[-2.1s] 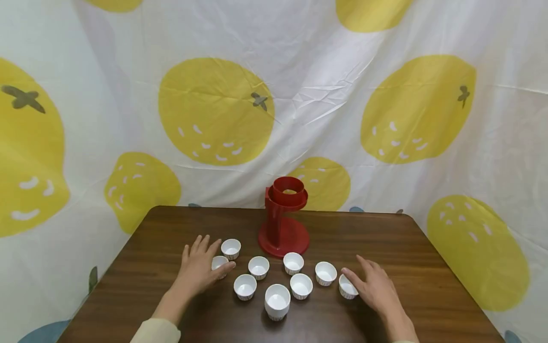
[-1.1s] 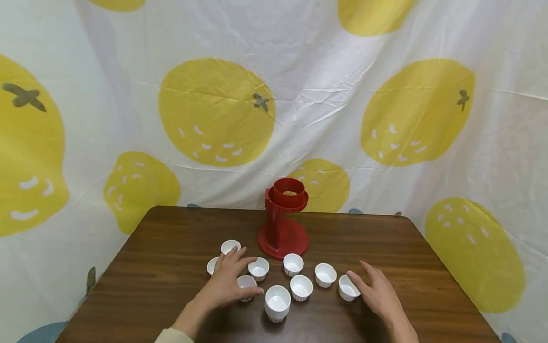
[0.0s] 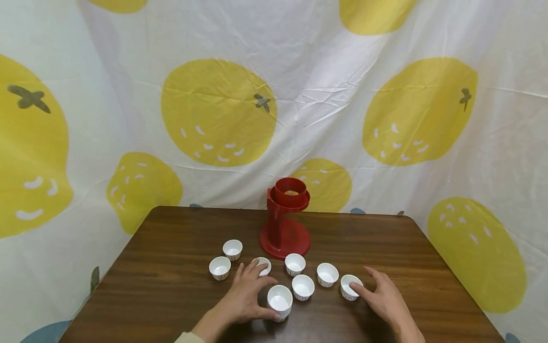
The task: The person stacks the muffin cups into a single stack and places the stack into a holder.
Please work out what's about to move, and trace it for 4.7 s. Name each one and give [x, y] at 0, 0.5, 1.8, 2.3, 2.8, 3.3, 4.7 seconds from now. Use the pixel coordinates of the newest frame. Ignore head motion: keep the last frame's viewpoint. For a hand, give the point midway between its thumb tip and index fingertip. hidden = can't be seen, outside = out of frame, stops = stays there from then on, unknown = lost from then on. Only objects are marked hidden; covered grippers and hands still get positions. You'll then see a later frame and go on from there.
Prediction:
white paper muffin cup: [350, 287] [350, 287] [351, 287] [351, 287] [349, 285] [341, 278] [308, 278]
right hand: [356, 269] [354, 273] [350, 280] [350, 282] [349, 279] [340, 271] [308, 272]

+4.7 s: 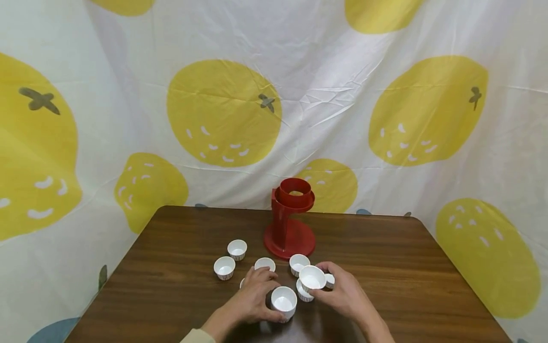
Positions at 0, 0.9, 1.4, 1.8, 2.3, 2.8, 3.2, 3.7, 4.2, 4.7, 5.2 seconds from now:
white paper muffin cup: [313, 279] [291, 288] [287, 293] [285, 296] stops
right hand: [312, 274] [294, 282] [289, 287] [287, 290] [287, 292] [294, 286] [303, 279] [318, 268] [332, 262] [336, 267] [333, 269]

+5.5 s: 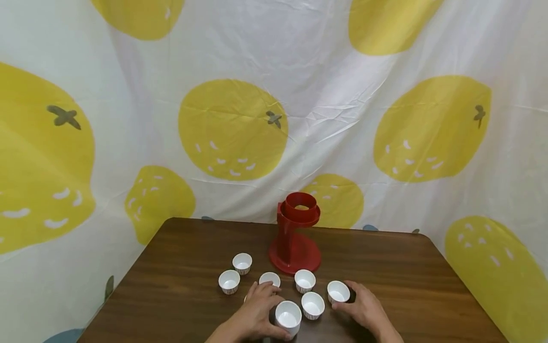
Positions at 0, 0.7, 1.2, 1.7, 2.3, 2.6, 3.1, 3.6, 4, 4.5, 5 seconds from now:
white paper muffin cup: [338, 293] [341, 290] [343, 291] [339, 289] [325, 285] [317, 288] [305, 293] [298, 298] [295, 300] [292, 307] [290, 310]
right hand: [338, 286] [340, 283] [342, 284] [338, 282] [325, 278] [316, 281] [305, 289] [299, 292] [295, 295] [292, 300] [291, 302]

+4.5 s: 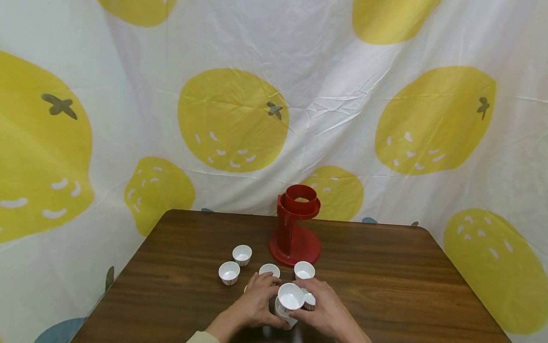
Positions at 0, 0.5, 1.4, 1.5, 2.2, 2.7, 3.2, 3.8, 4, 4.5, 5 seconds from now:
white paper muffin cup: [309, 299] [309, 299] [309, 299] [309, 299] [309, 299] [309, 299] [312, 296] [314, 295] [316, 293] [318, 291] [315, 288]
right hand: [292, 291] [290, 294] [293, 291] [295, 289] [314, 275] [321, 276] [315, 286] [312, 290] [314, 287] [316, 284] [313, 281]

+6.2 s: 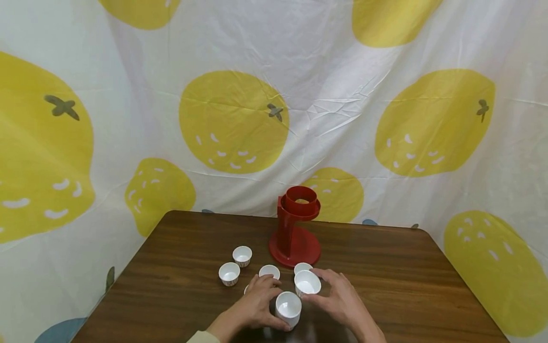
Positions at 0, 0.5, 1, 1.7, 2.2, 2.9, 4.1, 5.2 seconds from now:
white paper muffin cup: [307, 284] [302, 285] [297, 289] [293, 294] [290, 299] [289, 305] stops
right hand: [306, 278] [301, 279] [297, 283] [294, 288] [291, 291] [291, 294] [299, 284] [311, 271]

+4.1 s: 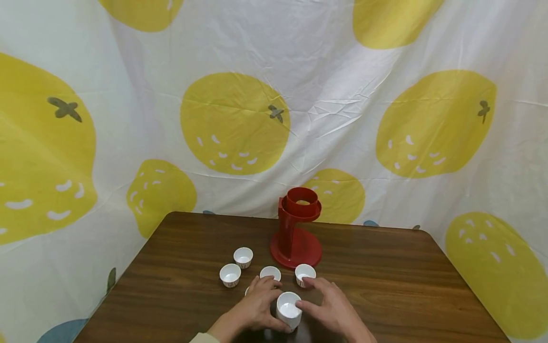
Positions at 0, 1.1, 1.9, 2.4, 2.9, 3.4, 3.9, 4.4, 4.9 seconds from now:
right hand: [300, 285] [312, 273] [307, 269] [307, 268] [304, 268] stops

